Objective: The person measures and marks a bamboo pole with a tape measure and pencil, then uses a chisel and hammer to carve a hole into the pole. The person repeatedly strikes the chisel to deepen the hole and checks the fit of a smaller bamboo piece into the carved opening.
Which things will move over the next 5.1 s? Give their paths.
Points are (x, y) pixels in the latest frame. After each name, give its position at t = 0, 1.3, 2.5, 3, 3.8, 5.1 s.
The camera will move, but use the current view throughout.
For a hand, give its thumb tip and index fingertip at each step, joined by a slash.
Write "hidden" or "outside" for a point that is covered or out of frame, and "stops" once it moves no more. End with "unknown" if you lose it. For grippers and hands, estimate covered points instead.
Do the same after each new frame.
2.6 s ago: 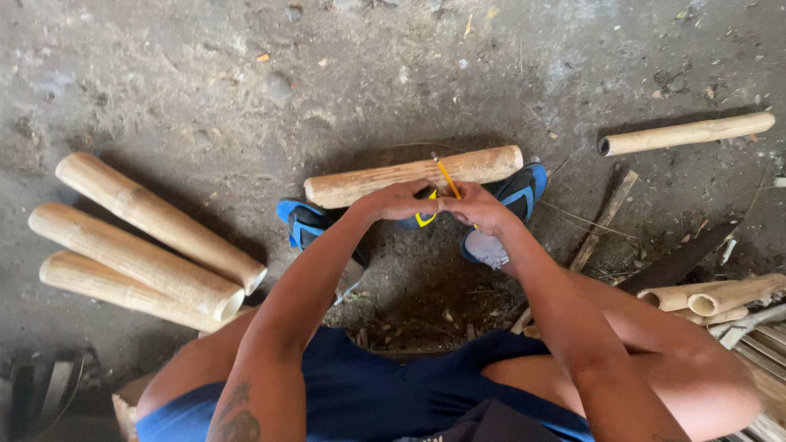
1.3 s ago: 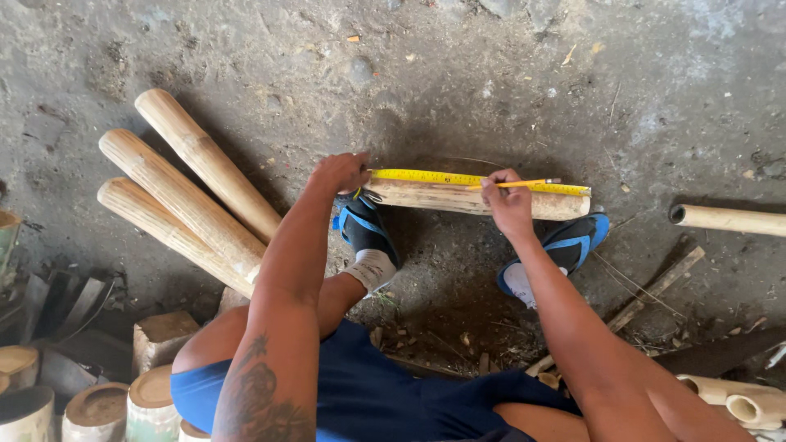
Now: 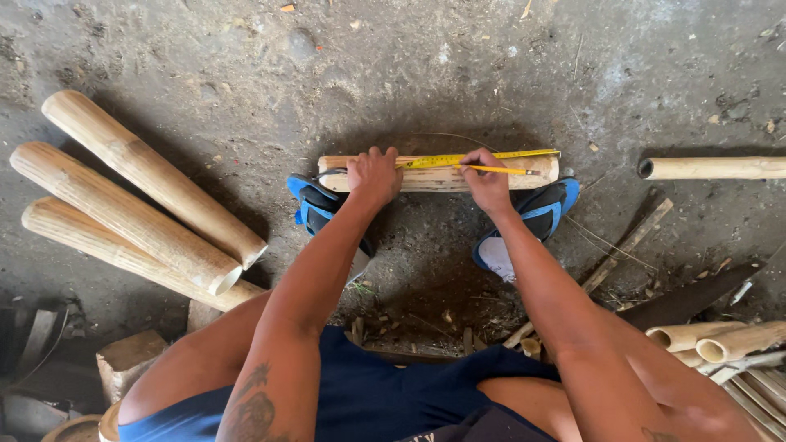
tape measure: (378, 176) (372, 194) (398, 200) stops
yellow pencil: (497, 169) (511, 179) (479, 182) (479, 182) (521, 186) (502, 182)
left hand: (401, 170)/(390, 159) (404, 176)/(389, 165) (418, 172)/(406, 162) (414, 173)/(399, 166) stops
right hand: (462, 167)/(465, 165) (489, 170)/(492, 156) (465, 164)/(464, 161) (465, 166)/(464, 163) (499, 153)/(504, 141) (466, 169)/(468, 167)

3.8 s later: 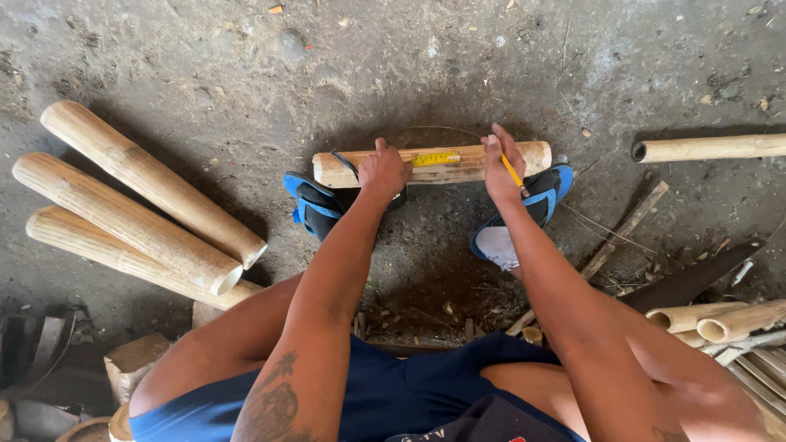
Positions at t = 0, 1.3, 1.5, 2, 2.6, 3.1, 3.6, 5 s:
yellow pencil: (512, 172) (493, 169) (455, 180) (429, 180) (440, 184) (444, 184) (445, 179) (474, 158)
left hand: (411, 166)/(390, 160) (410, 164)/(391, 160) (410, 166)/(389, 162) (403, 168)/(385, 161) (397, 167)/(381, 157) (398, 166)/(381, 158) (392, 154)/(378, 153) (312, 133)/(305, 132)
right hand: (488, 140)/(493, 129) (456, 157)/(458, 155) (427, 174)/(429, 168) (424, 167)/(419, 159) (418, 177)/(420, 169) (421, 177)/(423, 173) (421, 171)/(423, 168) (459, 150)/(441, 164)

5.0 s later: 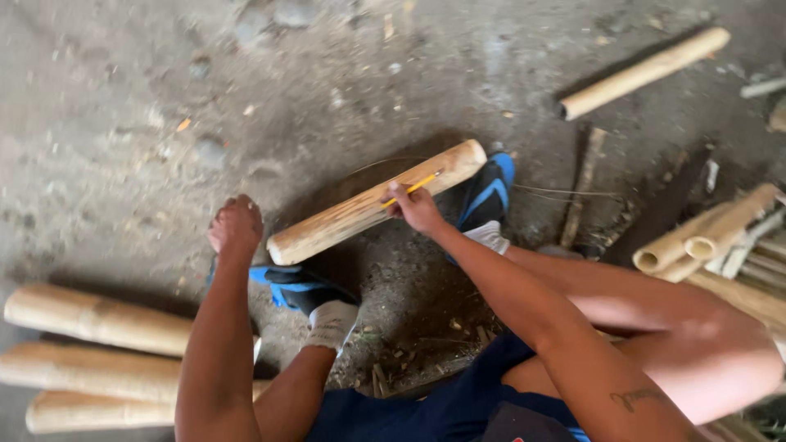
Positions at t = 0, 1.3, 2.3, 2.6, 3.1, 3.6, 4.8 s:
yellow pencil: (413, 188) (734, 240) (485, 248) (374, 240) (354, 230) hidden (345, 267)
smaller bamboo tube: hidden outside (345, 178) (283, 182) (292, 201) (299, 214) (305, 212)
left hand: (254, 209)/(248, 210) (679, 250)/(674, 238) (360, 141)/(312, 112) (296, 157)/(247, 115) (324, 214)/(278, 174) (332, 226)/(288, 185) (334, 223)/(298, 183)
right hand: (396, 185)/(385, 202) (735, 272)/(741, 263) (454, 235)/(450, 209) (344, 249)/(345, 211) (334, 209)/(332, 193) (335, 211)/(337, 189) (334, 264)/(327, 244)

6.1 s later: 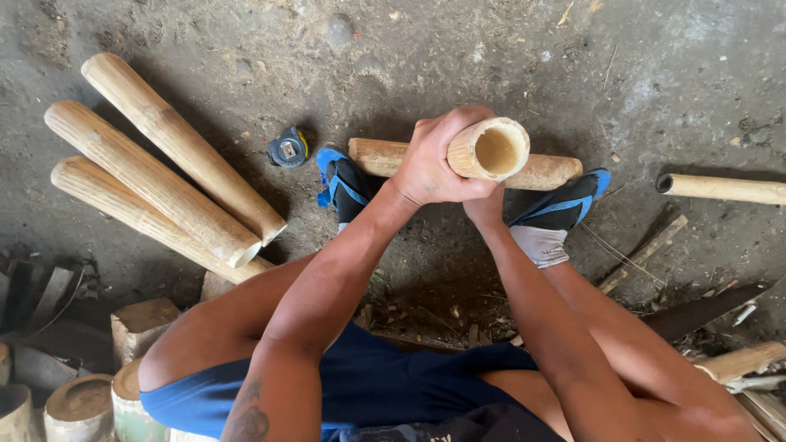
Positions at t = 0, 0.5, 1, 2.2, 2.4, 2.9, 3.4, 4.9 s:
yellow pencil: hidden (408, 99) (420, 77) (450, 199) (450, 209) (462, 251) stops
smaller bamboo tube: (481, 151) (496, 134) (473, 93) (435, 34) (439, 26) (460, 63) stops
claw hammer: hidden hidden hidden hidden hidden (536, 293) (536, 293) (559, 308)
left hand: (496, 176)/(490, 117) (497, 160)/(487, 94) (494, 120)/(477, 59) (439, 103)/(413, 97) (449, 99)/(414, 62) (646, 249)/(656, 230) (771, 386)/(778, 371) outside
right hand: (457, 170)/(464, 155) (414, 127)/(414, 112) (420, 121)/(421, 109) (452, 214)/(461, 211) (470, 207)/(475, 198) (782, 239)/outside (657, 351)/(653, 348) (588, 313)/(603, 318)

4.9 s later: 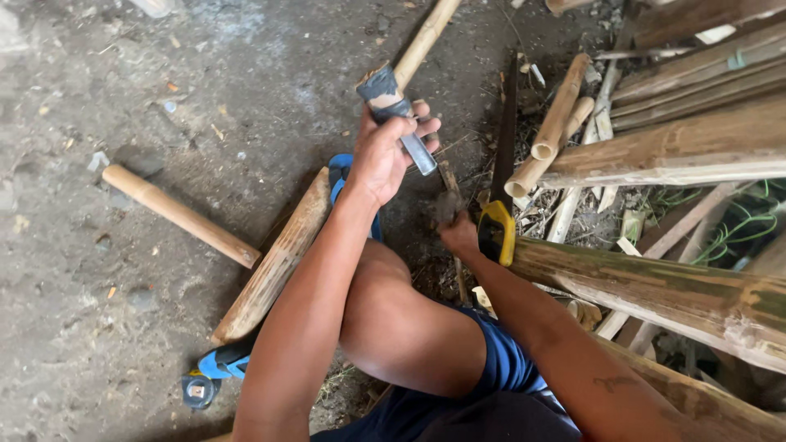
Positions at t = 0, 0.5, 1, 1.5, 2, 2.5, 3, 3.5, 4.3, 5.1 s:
chisel: (395, 117) (138, 255) (182, 325) (181, 320) (185, 305) (185, 328) (193, 328) (200, 323) (192, 286) (197, 251)
claw hammer: (452, 227) (362, 79) (290, 236) (293, 232) (276, 244) (206, 282) (193, 303) (203, 294) (283, 237) (327, 232)
left hand: (411, 122)/(400, 93) (133, 254)/(121, 244) (188, 312)/(169, 319) (191, 307)/(170, 313) (201, 297)/(183, 300) (195, 311)/(176, 313) (206, 311)/(183, 314) (207, 305)/(190, 306) (186, 272)/(195, 271) (216, 245)/(198, 237)
right hand: (444, 223)/(460, 211) (331, 141)/(316, 123) (242, 283)/(246, 277) (248, 282)/(245, 274) (227, 294)/(218, 284) (154, 326)/(157, 316) (141, 349)/(133, 341) (156, 328)/(155, 320) (243, 278)/(252, 264) (289, 265)/(298, 260)

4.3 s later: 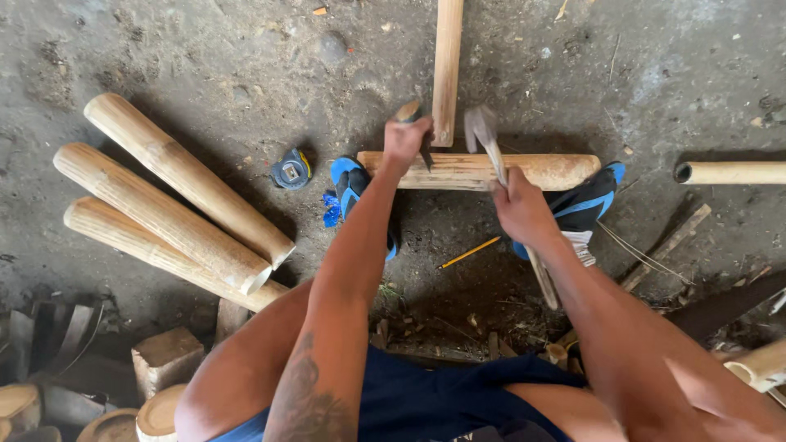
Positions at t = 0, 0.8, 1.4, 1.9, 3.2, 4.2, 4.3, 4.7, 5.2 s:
chisel: (416, 130) (472, 118) (496, 146) (512, 157) (468, 160) (405, 133) (404, 134) (422, 145) (407, 153)
claw hammer: (501, 176) (527, 207) (571, 198) (673, 188) (529, 203) (516, 210) (517, 210) (512, 196) (441, 135)
left hand: (430, 117)/(430, 122) (492, 133)/(485, 111) (498, 170)/(507, 134) (502, 179)/(517, 156) (476, 179)/(480, 158) (422, 128)/(398, 114) (421, 130)/(397, 116) (442, 149)/(430, 136) (433, 157)/(422, 143)
right hand: (492, 185)/(504, 182) (513, 212)/(520, 216) (557, 208)/(562, 208) (636, 192)/(644, 185) (522, 217)/(527, 211) (507, 224)/(511, 220) (506, 224)/(511, 220) (503, 207)/(510, 202) (464, 154)/(462, 134)

